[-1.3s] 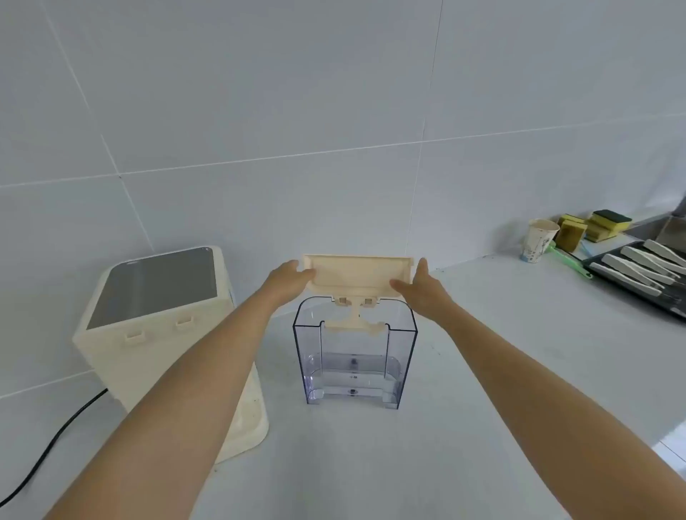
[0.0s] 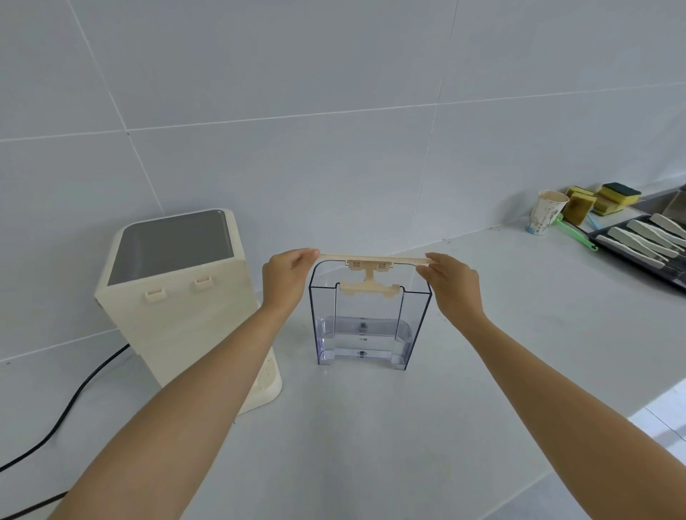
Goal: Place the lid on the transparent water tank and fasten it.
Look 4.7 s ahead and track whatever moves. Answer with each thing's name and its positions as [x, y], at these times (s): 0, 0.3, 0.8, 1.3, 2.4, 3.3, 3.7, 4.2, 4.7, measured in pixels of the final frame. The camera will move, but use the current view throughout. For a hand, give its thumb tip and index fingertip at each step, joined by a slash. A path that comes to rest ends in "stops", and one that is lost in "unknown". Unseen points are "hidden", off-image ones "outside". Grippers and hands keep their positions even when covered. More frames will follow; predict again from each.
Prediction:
cream plastic tank lid: [371, 261] [371, 271] [369, 275] [367, 275] [368, 293] [367, 290] [373, 291] [374, 287] [385, 290]
transparent water tank: [367, 321] [367, 321] [367, 321] [367, 321] [369, 356] [370, 354] [366, 346] [375, 340] [381, 343]
left hand: [314, 250]/[317, 254] [318, 272]/[313, 264] [315, 284]/[318, 272] [351, 287]/[310, 269] [374, 277]/[350, 245] [382, 368]/[384, 319] [363, 331]/[360, 286] [352, 318]/[341, 268] [358, 322]/[323, 254]
right hand: [421, 263]/[423, 256] [419, 286]/[419, 270] [423, 280]/[421, 272] [402, 261]/[405, 250] [373, 309]/[401, 312] [334, 261]/[330, 259] [360, 251]/[361, 252] [411, 265]/[417, 276] [420, 282]/[441, 261]

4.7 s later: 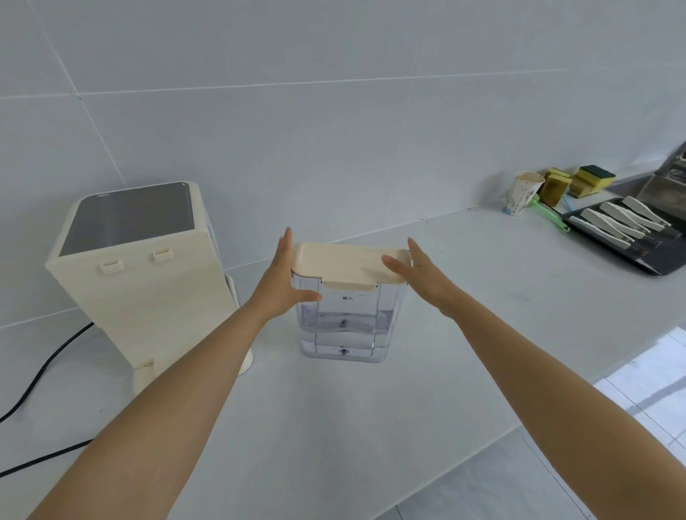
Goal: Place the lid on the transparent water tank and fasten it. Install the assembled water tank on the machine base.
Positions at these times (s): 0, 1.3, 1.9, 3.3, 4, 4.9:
cream plastic tank lid: [349, 264] [286, 241] [144, 217] [125, 240] [137, 256] [139, 262]
transparent water tank: [347, 316] [292, 304] [171, 298] [150, 311] [159, 321] [160, 326]
left hand: [322, 295]/[288, 228] [258, 291]/[240, 255] [118, 291]/[79, 271] [92, 307]/[75, 277] [105, 322]/[92, 288] [107, 327]/[90, 298]
right hand: [382, 256]/[406, 236] [314, 294]/[330, 256] [193, 275]/[218, 237] [167, 292]/[189, 251] [176, 302]/[199, 260] [179, 308]/[203, 265]

